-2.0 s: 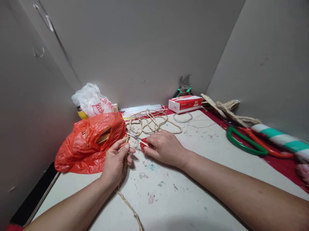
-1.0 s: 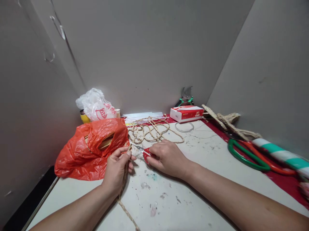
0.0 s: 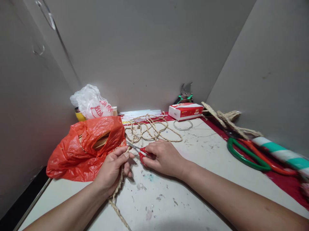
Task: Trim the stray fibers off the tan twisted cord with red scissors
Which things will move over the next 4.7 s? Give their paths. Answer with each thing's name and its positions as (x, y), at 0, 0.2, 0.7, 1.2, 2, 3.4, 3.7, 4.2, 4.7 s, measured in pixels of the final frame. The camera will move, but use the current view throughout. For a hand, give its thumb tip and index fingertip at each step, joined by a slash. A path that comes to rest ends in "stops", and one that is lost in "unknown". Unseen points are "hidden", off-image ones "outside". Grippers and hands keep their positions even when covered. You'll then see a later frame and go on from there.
small red-handled scissors: (140, 151) (140, 149) (139, 150) (140, 152) (141, 146) (138, 152) (139, 152) (139, 152) (142, 143)
left hand: (131, 154)/(131, 149) (130, 151)/(134, 150) (128, 149)/(133, 144) (129, 150)/(132, 142) (127, 149)/(130, 148) (125, 152)/(130, 141) (125, 152)/(130, 141) (128, 153)/(132, 144) (130, 156)/(134, 146)
right hand: (144, 157)/(150, 160) (145, 156)/(151, 159) (143, 159)/(149, 156) (143, 159)/(151, 160) (146, 154)/(153, 157) (143, 159)/(148, 156) (143, 158)/(150, 160) (143, 159)/(151, 160) (143, 150)/(149, 158)

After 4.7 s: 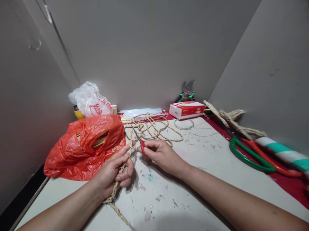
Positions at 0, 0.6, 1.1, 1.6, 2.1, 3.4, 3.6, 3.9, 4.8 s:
small red-handled scissors: (141, 142) (137, 150) (138, 150) (140, 145) (138, 146) (138, 151) (137, 152) (139, 149) (140, 154)
left hand: (129, 155)/(133, 145) (123, 150)/(126, 142) (124, 151)/(127, 145) (124, 151)/(128, 143) (136, 159)/(138, 150) (125, 148)/(129, 146) (126, 149)/(130, 147) (125, 149)/(129, 144) (127, 152)/(130, 148)
right hand: (142, 150)/(149, 157) (141, 159)/(146, 155) (141, 158)/(147, 155) (143, 149)/(149, 156) (137, 150)/(142, 156) (143, 158)/(147, 155) (143, 159)/(147, 158) (144, 156)/(150, 157) (142, 162)/(151, 162)

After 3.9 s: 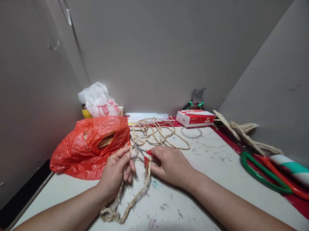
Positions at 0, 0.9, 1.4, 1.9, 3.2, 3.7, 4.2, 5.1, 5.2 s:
small red-handled scissors: (144, 153) (145, 158) (144, 158) (150, 145) (144, 158) (144, 156) (144, 153) (145, 156) (145, 156)
left hand: (132, 151)/(135, 147) (133, 155)/(137, 151) (133, 155)/(134, 149) (131, 152)/(134, 153) (129, 153)/(131, 154) (128, 152)/(133, 154) (131, 153)/(134, 160) stops
right hand: (149, 161)/(155, 162) (147, 167)/(156, 167) (147, 164)/(155, 164) (154, 150)/(159, 155) (150, 165)/(154, 165) (149, 164)/(153, 162) (149, 162)/(153, 158) (149, 161)/(156, 165) (149, 161)/(156, 165)

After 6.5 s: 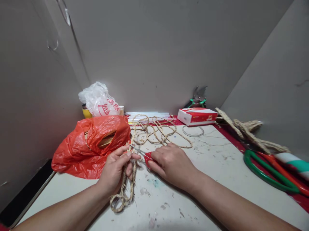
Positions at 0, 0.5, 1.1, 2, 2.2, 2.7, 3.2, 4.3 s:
small red-handled scissors: (145, 155) (151, 144) (156, 142) (145, 156) (145, 156) (146, 157) (145, 156) (146, 159)
left hand: (133, 151)/(131, 148) (142, 167)/(146, 162) (145, 165)/(152, 170) (132, 151)/(133, 150) (133, 151)/(133, 151) (132, 151)/(132, 151) (132, 152)/(131, 151) (134, 154)/(135, 160)
right hand: (149, 160)/(156, 164) (147, 148)/(154, 159) (149, 146)/(150, 150) (150, 164)/(153, 159) (150, 164)/(154, 161) (149, 163)/(157, 166) (152, 165)/(157, 164) (151, 165)/(159, 169)

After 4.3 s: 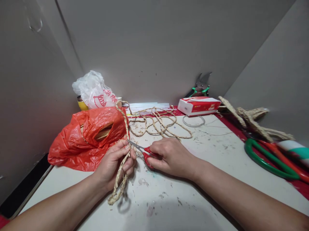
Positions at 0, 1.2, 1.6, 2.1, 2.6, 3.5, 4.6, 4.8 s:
small red-handled scissors: (144, 151) (143, 145) (147, 141) (147, 141) (147, 135) (148, 138) (144, 143) (145, 143)
left hand: (131, 146)/(133, 152) (131, 145)/(131, 142) (130, 145)/(130, 140) (129, 145)/(131, 139) (128, 144)/(129, 139) (145, 159)/(142, 147) (129, 144)/(131, 139) (129, 144)/(132, 139)
right hand: (149, 157)/(157, 160) (148, 152)/(154, 151) (150, 145)/(156, 151) (150, 146)/(158, 151) (151, 143)/(159, 146) (144, 143)/(149, 149) (149, 151)/(154, 147) (149, 150)/(154, 146)

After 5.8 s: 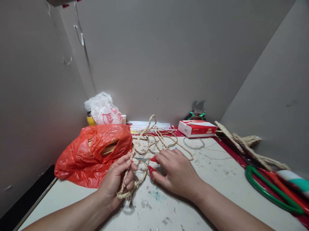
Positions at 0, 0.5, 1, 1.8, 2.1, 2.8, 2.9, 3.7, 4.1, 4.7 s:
tan twisted cord: (148, 142) (147, 142) (152, 141) (155, 142) (154, 142) (154, 140) (154, 141) (154, 144) stops
right hand: (154, 169)/(158, 167) (154, 170)/(157, 167) (152, 168)/(157, 165) (154, 165)/(158, 167) (153, 166)/(156, 164) (152, 172)/(157, 167) (152, 171)/(157, 167) (152, 172)/(158, 169) (153, 169)/(158, 169) (152, 175)/(157, 171)

